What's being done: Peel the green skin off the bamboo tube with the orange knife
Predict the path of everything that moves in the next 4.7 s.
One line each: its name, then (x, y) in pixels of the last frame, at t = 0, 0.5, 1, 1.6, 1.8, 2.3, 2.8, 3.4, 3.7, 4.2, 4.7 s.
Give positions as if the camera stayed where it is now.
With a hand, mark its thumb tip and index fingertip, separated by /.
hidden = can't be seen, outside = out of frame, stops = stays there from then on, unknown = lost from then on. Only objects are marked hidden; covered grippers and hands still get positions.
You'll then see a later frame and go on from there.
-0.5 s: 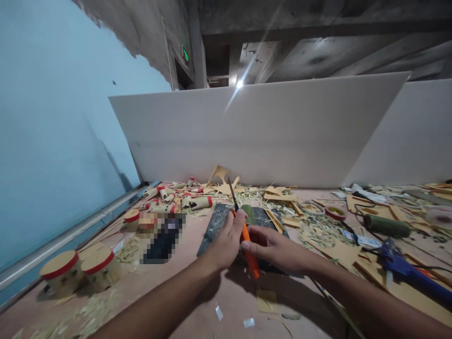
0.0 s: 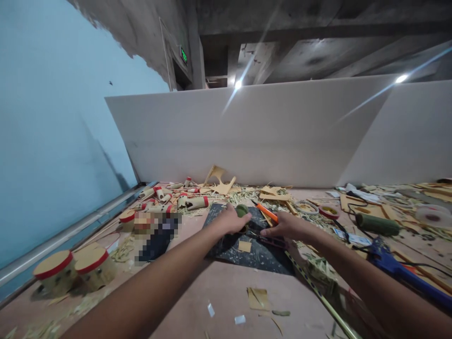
orange utility knife: (265, 211) (272, 192) (251, 219) (247, 217) (245, 218) (242, 228) (237, 241) (252, 216) (248, 221) (239, 240) (242, 235)
green bamboo tube: (242, 213) (231, 215) (222, 226) (219, 239) (217, 240) (215, 239) (218, 233) (217, 243) (217, 241) (217, 240) (219, 244)
left hand: (252, 214)/(238, 209) (234, 213)/(233, 217) (231, 234)/(231, 216) (228, 227)/(228, 224) (233, 230)/(228, 229) (235, 233)/(231, 225) (238, 242)/(233, 232) (235, 228)/(226, 236) (237, 234)/(227, 234) (239, 240)/(233, 240) (239, 233)/(230, 238)
right hand: (262, 233)/(275, 231) (261, 211)/(276, 217) (244, 219)/(248, 220) (242, 219)/(246, 229) (241, 223)/(245, 232) (241, 238)/(237, 231) (237, 251)/(229, 231) (248, 222)/(248, 216) (245, 229)/(249, 230) (238, 249)/(232, 237) (240, 242)/(237, 225)

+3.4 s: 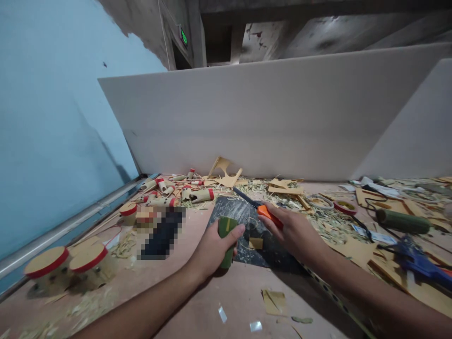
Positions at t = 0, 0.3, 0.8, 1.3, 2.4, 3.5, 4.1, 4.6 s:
orange utility knife: (263, 211) (259, 217) (250, 237) (252, 232) (259, 218) (258, 215) (262, 215) (257, 224)
left hand: (247, 224)/(234, 232) (249, 231)/(236, 230) (252, 238)/(243, 237) (250, 230)/(239, 234) (246, 225)/(234, 229) unknown
right hand: (259, 217)/(258, 210) (257, 225)/(260, 226) (250, 248)/(241, 233) (251, 239)/(247, 220) (258, 222)/(257, 217) (256, 226)/(256, 213) (259, 221)/(260, 220) (255, 232)/(250, 218)

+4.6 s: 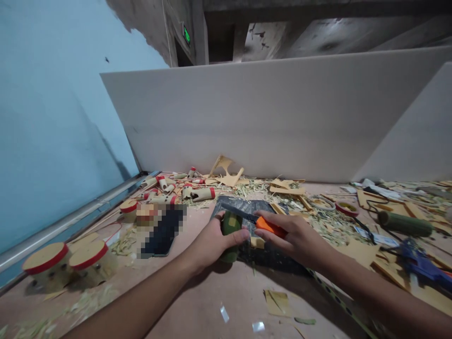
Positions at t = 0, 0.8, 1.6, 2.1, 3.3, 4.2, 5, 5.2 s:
orange utility knife: (260, 222) (253, 239) (260, 224) (254, 239) (257, 220) (253, 215) (250, 240) (251, 224)
green bamboo tube: (230, 235) (232, 237) (232, 238) (233, 235) (229, 239) (230, 235) (226, 249) (227, 247)
left hand: (251, 228)/(240, 220) (256, 243)/(244, 232) (251, 229)/(240, 221) (259, 242)/(243, 232) (249, 224)/(237, 231) (244, 223)/(240, 221) (246, 232)/(236, 238) (247, 231)/(236, 236)
right hand: (259, 231)/(253, 216) (253, 250)/(243, 234) (258, 232)/(252, 218) (252, 247)/(246, 236) (256, 226)/(254, 215) (250, 219)/(250, 224) (247, 245)/(245, 228) (250, 232)/(250, 216)

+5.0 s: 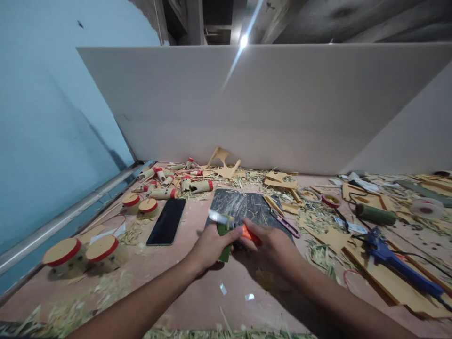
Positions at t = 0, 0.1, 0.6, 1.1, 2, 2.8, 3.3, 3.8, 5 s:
orange utility knife: (245, 231) (246, 217) (245, 237) (256, 215) (257, 210) (249, 214) (244, 233) (242, 236) (253, 218)
green bamboo tube: (225, 239) (226, 238) (228, 237) (227, 238) (224, 235) (224, 234) (225, 232) (225, 231) (223, 228)
left hand: (242, 226)/(233, 229) (244, 225)/(233, 228) (248, 242)/(237, 230) (247, 231)/(235, 229) (242, 225)/(231, 227) (239, 223)/(230, 225) (245, 238)/(234, 225) (246, 241)/(234, 228) (229, 210)/(229, 220)
right hand: (243, 236)/(241, 220) (245, 224)/(245, 209) (244, 249)/(242, 246) (253, 220)/(251, 210) (252, 216)/(255, 205) (246, 221)/(247, 209) (241, 245)/(236, 227) (241, 243)/(238, 223) (250, 225)/(247, 214)

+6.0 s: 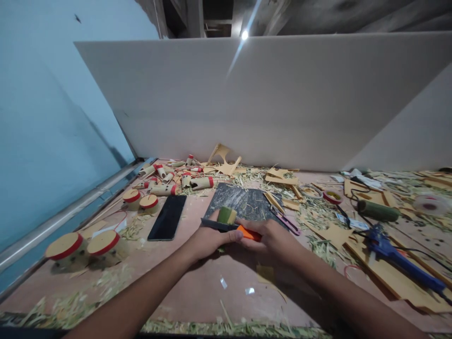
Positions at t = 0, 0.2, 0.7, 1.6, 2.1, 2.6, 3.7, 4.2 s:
orange utility knife: (241, 231) (241, 229) (254, 209) (243, 227) (262, 195) (245, 221) (254, 207) (244, 216)
left hand: (244, 233)/(234, 222) (245, 233)/(234, 223) (244, 225)/(232, 222) (244, 228)/(233, 227) (238, 217)/(228, 222) (241, 227)/(230, 228) (236, 217)/(227, 221) (239, 216)/(231, 229)
right hand: (238, 239)/(232, 228) (238, 237)/(235, 226) (250, 214)/(249, 206) (240, 236)/(235, 220) (257, 203)/(257, 197) (242, 230)/(238, 217) (250, 211)/(249, 212) (244, 218)/(245, 216)

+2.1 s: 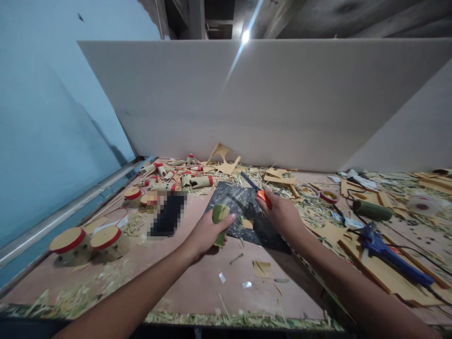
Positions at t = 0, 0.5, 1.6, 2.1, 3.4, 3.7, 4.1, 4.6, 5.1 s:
orange utility knife: (260, 194) (243, 219) (252, 206) (242, 215) (236, 228) (247, 206) (241, 216) (252, 202) (244, 216)
left hand: (236, 214)/(226, 220) (239, 224)/(228, 226) (234, 214)/(226, 219) (237, 213)/(229, 226) (239, 232)/(231, 222) (238, 218)/(227, 219) (239, 224)/(229, 224) (237, 217)/(227, 219) (236, 222)/(227, 222)
right hand: (255, 202)/(255, 196) (240, 227)/(236, 215) (248, 209)/(247, 211) (242, 216)/(243, 214) (232, 238)/(240, 241) (244, 207)/(251, 216) (238, 224)/(242, 227) (248, 204)/(251, 210) (242, 221)/(240, 214)

